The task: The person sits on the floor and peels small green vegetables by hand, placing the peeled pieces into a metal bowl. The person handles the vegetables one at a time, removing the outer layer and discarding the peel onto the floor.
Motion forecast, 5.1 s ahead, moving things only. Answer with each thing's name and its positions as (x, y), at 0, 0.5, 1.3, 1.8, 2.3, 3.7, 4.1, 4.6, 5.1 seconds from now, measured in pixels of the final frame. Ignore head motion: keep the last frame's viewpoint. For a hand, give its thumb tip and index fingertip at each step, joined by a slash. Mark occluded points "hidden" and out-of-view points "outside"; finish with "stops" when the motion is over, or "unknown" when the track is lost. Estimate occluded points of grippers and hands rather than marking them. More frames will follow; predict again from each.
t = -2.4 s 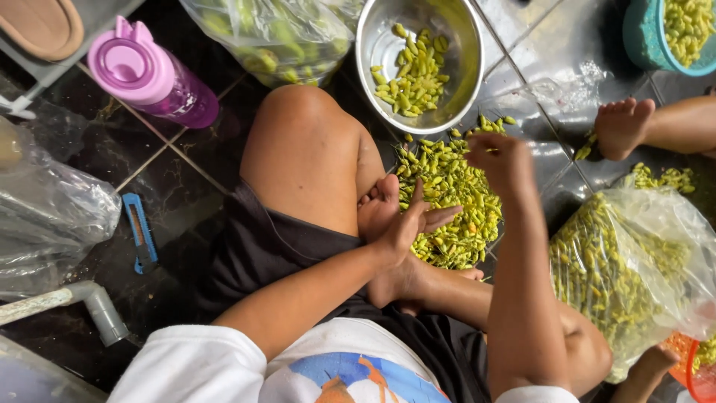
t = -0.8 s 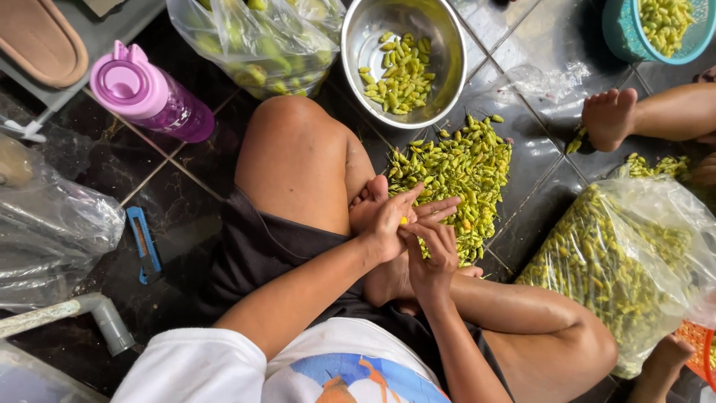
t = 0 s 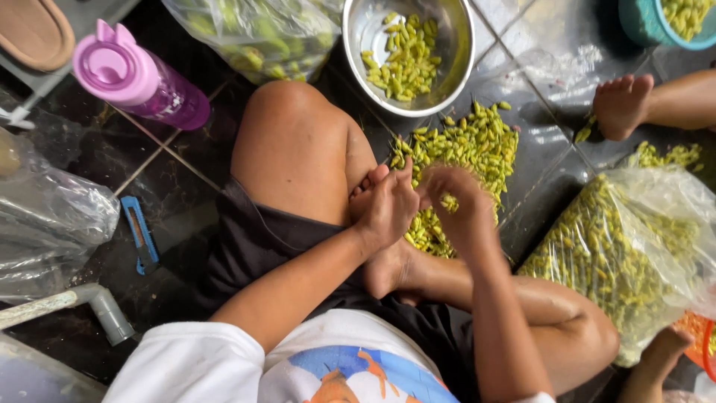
orange chili: hidden hidden hidden hidden hidden hidden (437, 181) (434, 179) (414, 179)
left hand: (400, 168)/(411, 153) (406, 172)/(416, 151) (412, 171)/(427, 149) (412, 169)/(426, 151) (411, 162)/(435, 149) (448, 192)/(441, 196) (437, 172)/(434, 177) (432, 166)/(428, 164) (411, 166)/(428, 160)
right hand: (424, 190)/(423, 182) (472, 198)/(476, 192) (403, 230)/(413, 234) (464, 213)/(457, 205) (462, 212)/(469, 208) (449, 199)/(454, 194) (426, 217)/(423, 207) (416, 214)/(417, 208) (423, 211)/(429, 201)

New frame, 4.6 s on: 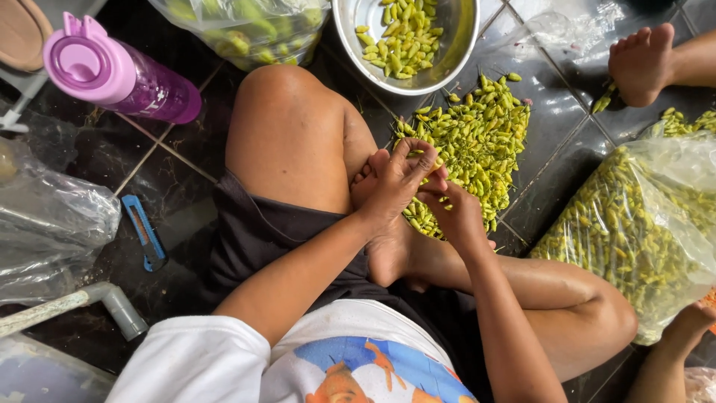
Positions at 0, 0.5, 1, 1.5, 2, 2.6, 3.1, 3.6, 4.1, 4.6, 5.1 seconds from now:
orange chili: (437, 163) (416, 165) (409, 169) (407, 171) (414, 173) (403, 164) (406, 164) (407, 173) (410, 175) (429, 202) (461, 81)
short green chili: hidden hidden (405, 191) (400, 199) (405, 202) (394, 196) (393, 196) (391, 191) (395, 197) hidden hidden
left hand: (434, 149)/(430, 148) (412, 150)/(430, 143) (401, 155)/(432, 148) (402, 158)/(434, 146) (409, 161)/(444, 148) (402, 148)/(423, 132) (405, 149)/(433, 129) (407, 159)/(439, 143) (417, 156)/(435, 150) (437, 178)/(469, 184) (451, 208)/(458, 146)
right hand: (421, 200)/(421, 193) (427, 197)/(435, 186) (414, 195)/(407, 194) (424, 208)/(420, 202) (452, 197)/(455, 188) (424, 194)/(428, 184) (470, 196)/(476, 191) (397, 198)/(407, 207) (449, 186)/(438, 180) (440, 181)/(425, 181) (517, 57)/(474, 42)

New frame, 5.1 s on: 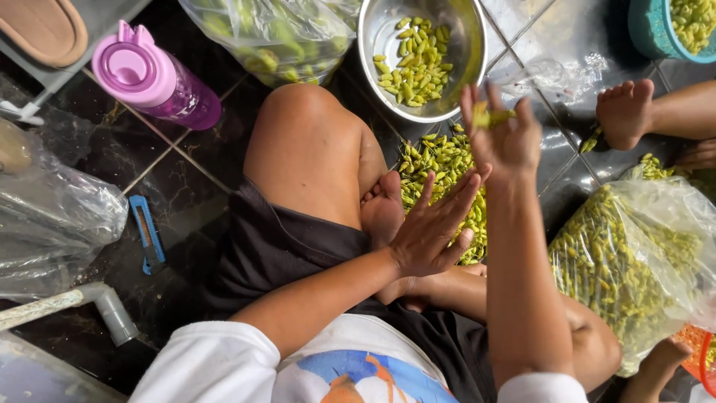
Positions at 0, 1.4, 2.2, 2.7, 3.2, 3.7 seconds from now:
orange chili: (481, 116) (456, 47) stops
small green chili: hidden (457, 231) (422, 215) (416, 211) stops
left hand: (468, 234)/(480, 177) (454, 196)/(443, 157) (434, 185)/(433, 158) (421, 174)/(456, 162) (419, 173)/(448, 155) (424, 175)/(440, 156)
right hand: (532, 100)/(492, 82) (456, 242)/(459, 229) (426, 228)/(424, 238) (489, 217)/(492, 207) (498, 197)/(502, 188) (414, 228)/(422, 228)

